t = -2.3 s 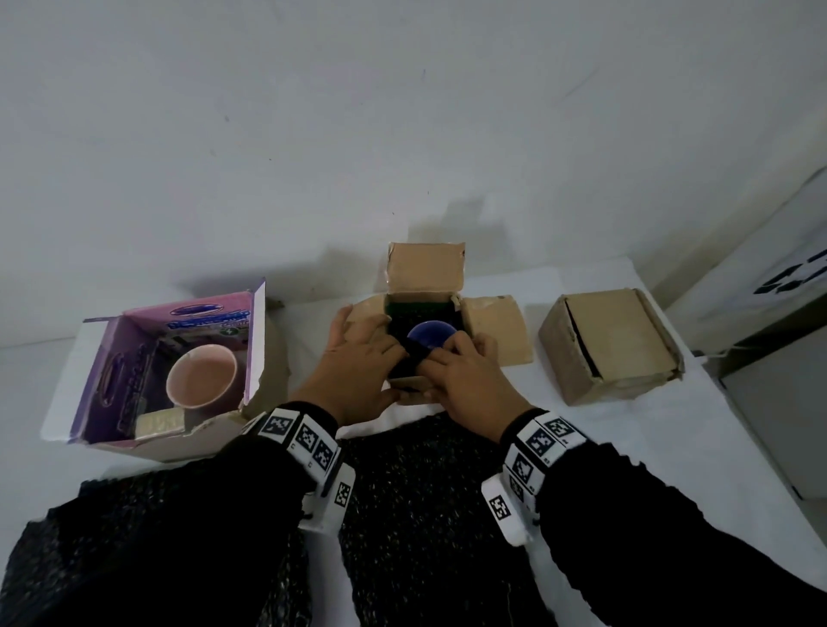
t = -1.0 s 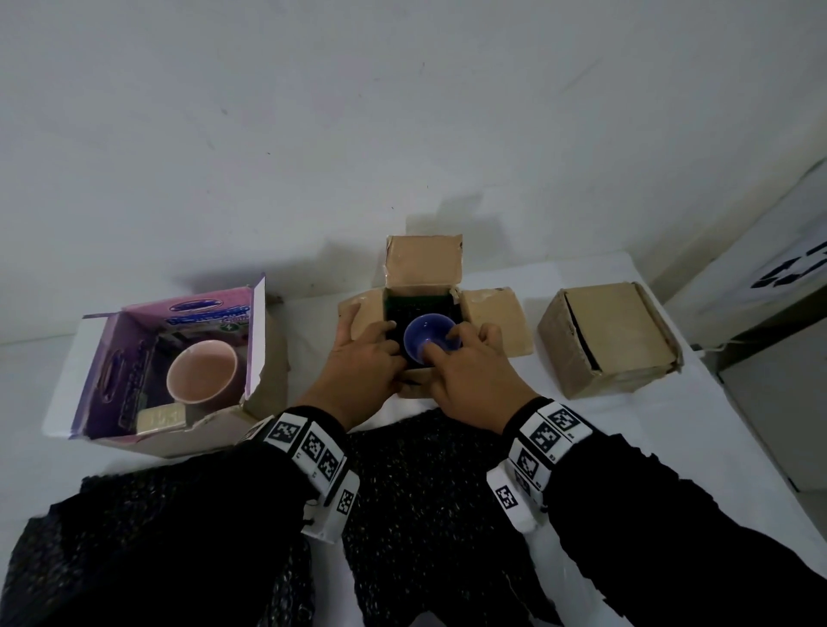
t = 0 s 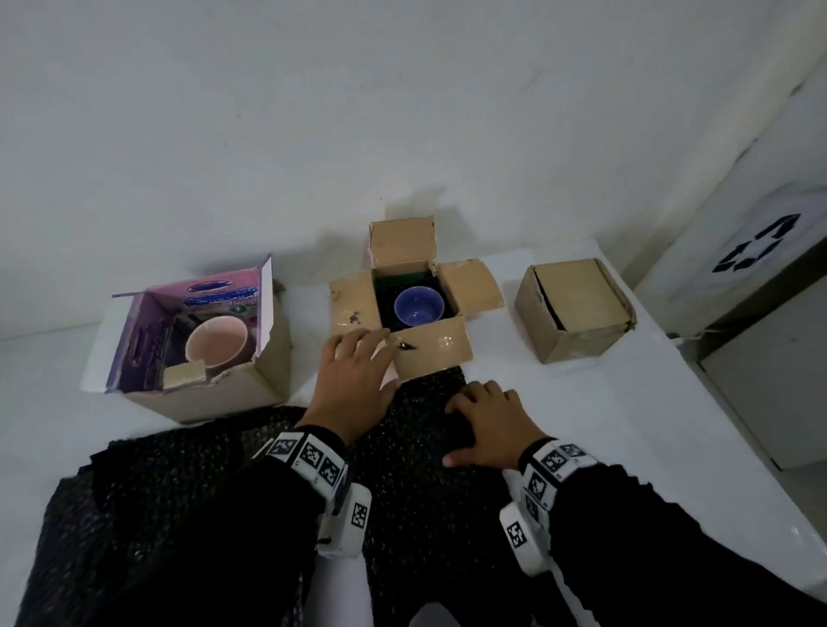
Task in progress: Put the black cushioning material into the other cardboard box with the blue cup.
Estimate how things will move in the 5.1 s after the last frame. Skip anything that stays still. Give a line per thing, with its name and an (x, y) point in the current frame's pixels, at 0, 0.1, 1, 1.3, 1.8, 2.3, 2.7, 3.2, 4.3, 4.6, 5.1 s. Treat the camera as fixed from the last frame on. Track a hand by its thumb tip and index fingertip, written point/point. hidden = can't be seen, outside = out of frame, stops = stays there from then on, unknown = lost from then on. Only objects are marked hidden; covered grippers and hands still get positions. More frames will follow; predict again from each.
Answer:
black bubble wrap sheet: (433, 485) (432, 491) (441, 450) (440, 399) (408, 388) (433, 353) (451, 274) (414, 271) (410, 278) stops
left hand: (396, 385)/(394, 354) (398, 396)/(390, 371) (449, 419)/(437, 393) (424, 404)/(428, 388) (401, 387)/(421, 366) (391, 345)/(408, 339) (402, 273)/(411, 260) (390, 292)/(396, 279) (403, 291)/(388, 294) (388, 294)/(382, 292) (398, 297)/(383, 293)
right hand: (444, 459)/(452, 415) (449, 447)/(456, 432) (466, 359)/(473, 367) (482, 355)/(496, 342) (448, 365)/(451, 310) (452, 368)/(455, 359) (452, 290)/(461, 260) (441, 279)/(434, 276) (449, 295)/(440, 288) (455, 295)/(454, 301) (432, 302)/(437, 286)

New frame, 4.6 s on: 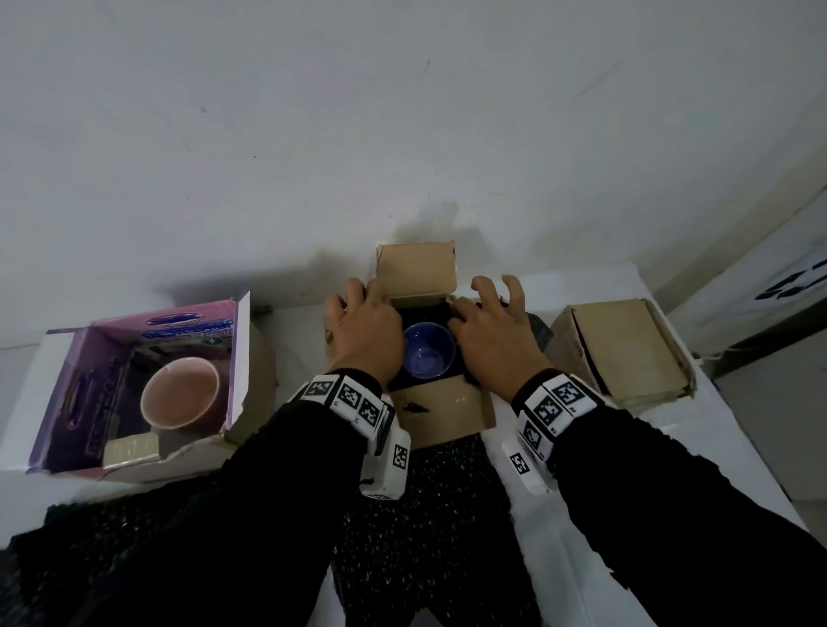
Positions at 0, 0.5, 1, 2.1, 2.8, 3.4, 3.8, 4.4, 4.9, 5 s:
black bubble wrap sheet: (426, 317) (423, 317) (431, 318) (422, 322) (420, 321) (414, 320) (429, 341) stops
black bubble wrap sheet: (433, 533) (433, 533) (433, 533) (433, 533) (433, 533) (433, 533) (433, 533) (442, 578) (451, 583) (449, 575)
small brown cardboard box with blue cup: (426, 352) (426, 352) (426, 352) (426, 352) (426, 352) (423, 355) (437, 390) (443, 441) stops
left hand: (394, 332)/(388, 327) (407, 335)/(388, 328) (418, 343)/(403, 326) (418, 403)/(400, 395) (408, 369)/(400, 363) (410, 353)/(391, 351) (410, 373)/(414, 355) (396, 445)/(407, 405) (411, 470)/(401, 432) (408, 492)/(394, 458)
right hand: (476, 340)/(474, 346) (449, 350)/(455, 328) (464, 390)/(466, 359) (439, 379)/(449, 386) (428, 351)/(456, 352) (417, 341)/(441, 331) (444, 385)/(449, 351) (440, 598)/(459, 534) (498, 533)/(489, 515) (474, 554)/(493, 491)

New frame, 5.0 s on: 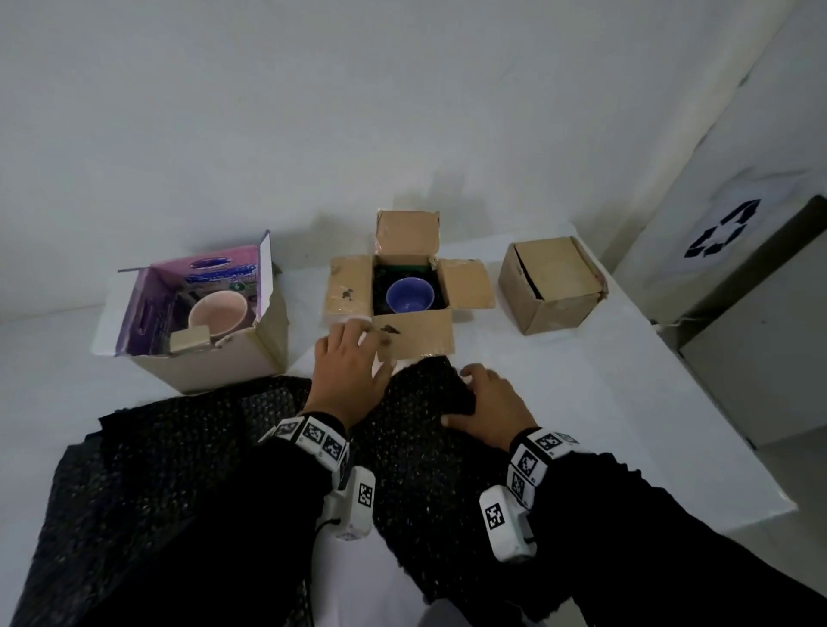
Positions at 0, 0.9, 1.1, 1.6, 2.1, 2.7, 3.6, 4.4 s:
black bubble wrap sheet: (435, 474) (440, 428) (440, 364) (398, 128) (405, 230) (416, 244) (412, 258) (403, 267)
left hand: (392, 362)/(381, 346) (428, 385)/(415, 328) (396, 355)/(397, 327) (309, 138)/(316, 103) (375, 285)/(384, 263) (398, 323)/(387, 316) (392, 337)/(387, 333) (391, 314)/(378, 308)
right hand: (447, 419)/(460, 379) (441, 368)/(436, 353) (446, 308)/(439, 284) (465, 127)/(468, 106) (452, 271)/(441, 267) (426, 322)/(427, 317) (433, 334)/(419, 323) (440, 247)/(452, 233)

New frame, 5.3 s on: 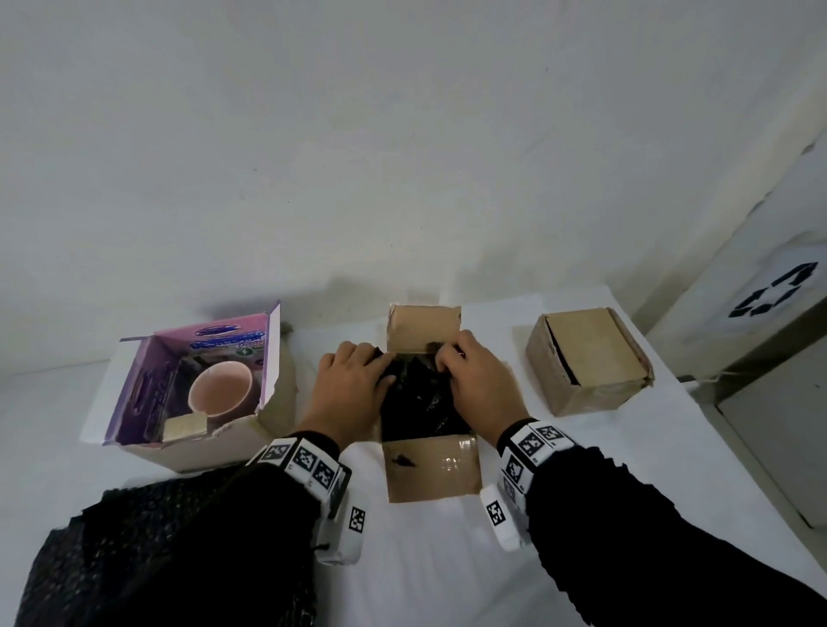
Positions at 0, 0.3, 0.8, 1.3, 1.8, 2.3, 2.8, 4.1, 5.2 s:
small brown cardboard box with blue cup: (426, 403) (426, 403) (426, 403) (426, 403) (426, 403) (426, 403) (426, 403) (409, 409) (420, 410)
left hand: (391, 378)/(389, 360) (399, 367)/(396, 363) (400, 389)/(395, 390) (397, 393)/(388, 398) (402, 389)/(398, 390) (411, 391)/(385, 401) (401, 393)/(397, 381) (380, 415)/(381, 377) (412, 470)/(384, 456)
right hand: (456, 376)/(445, 370) (425, 389)/(434, 383) (443, 374)/(437, 364) (445, 389)/(431, 367) (441, 380)/(436, 379) (441, 379)/(442, 380) (447, 405)/(444, 383) (410, 434)/(394, 446) (431, 454)/(449, 451)

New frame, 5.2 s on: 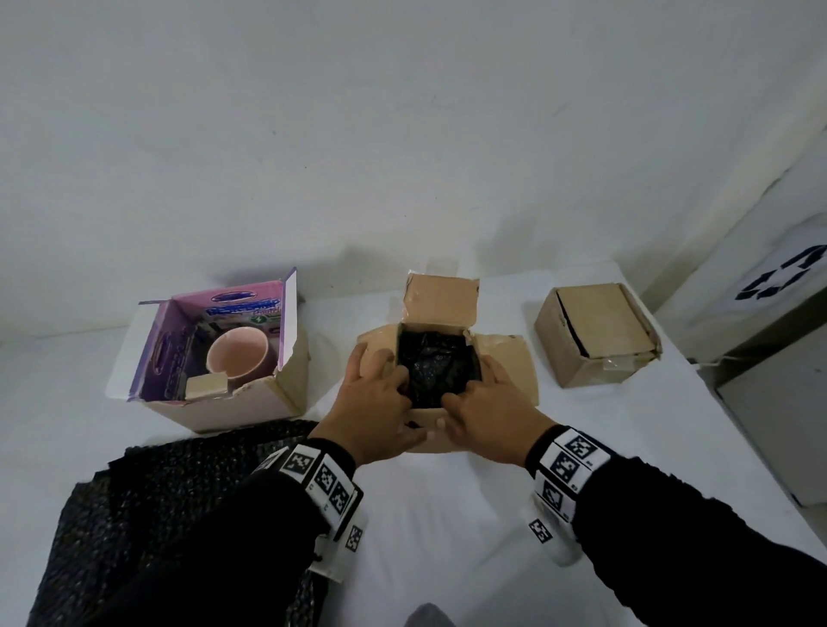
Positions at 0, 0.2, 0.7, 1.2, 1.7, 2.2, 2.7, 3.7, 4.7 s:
left hand: (425, 432)/(397, 420) (412, 427)/(399, 425) (435, 396)/(417, 405) (435, 387)/(417, 380) (428, 391)/(414, 341) (431, 393)/(418, 351) (426, 391)/(409, 352) (406, 453)/(423, 392) (414, 386)/(395, 382)
right hand: (444, 418)/(460, 416) (451, 413)/(468, 414) (458, 387)/(482, 378) (469, 377)/(470, 363) (449, 384)/(434, 336) (458, 361)/(455, 346) (463, 357)/(457, 347) (489, 438)/(460, 402) (426, 294)/(425, 288)

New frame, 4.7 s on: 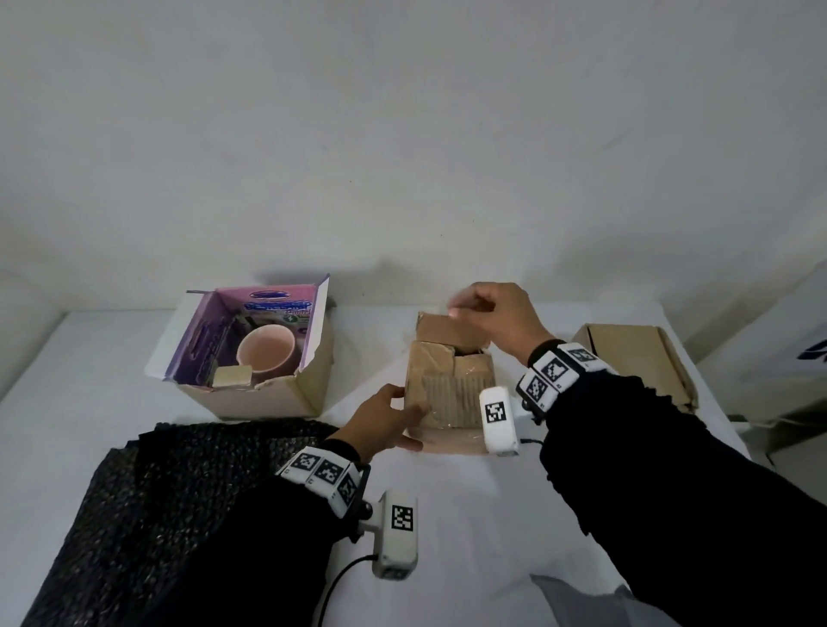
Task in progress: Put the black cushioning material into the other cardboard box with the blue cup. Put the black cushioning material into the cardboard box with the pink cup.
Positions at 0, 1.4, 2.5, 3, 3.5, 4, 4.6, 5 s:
black bubble wrap sheet: (220, 491) (220, 491) (218, 567) (168, 579) (145, 536) (158, 434) (234, 288) (217, 321)
small brown cardboard box with blue cup: (450, 388) (468, 404) (477, 377) stops
left hand: (427, 404)/(411, 397) (439, 440)/(440, 400) (211, 589)/(197, 503) (165, 554)/(157, 541) (140, 489)/(136, 474) (144, 388)/(152, 366) (202, 362)/(202, 326) (199, 363)/(195, 324)
right hand: (450, 315)/(450, 309) (493, 449)/(474, 435) (287, 530)/(272, 516) (208, 527)/(214, 517) (195, 438)/(168, 422) (196, 398)/(192, 380) (259, 298)/(254, 282) (232, 339)/(228, 325)

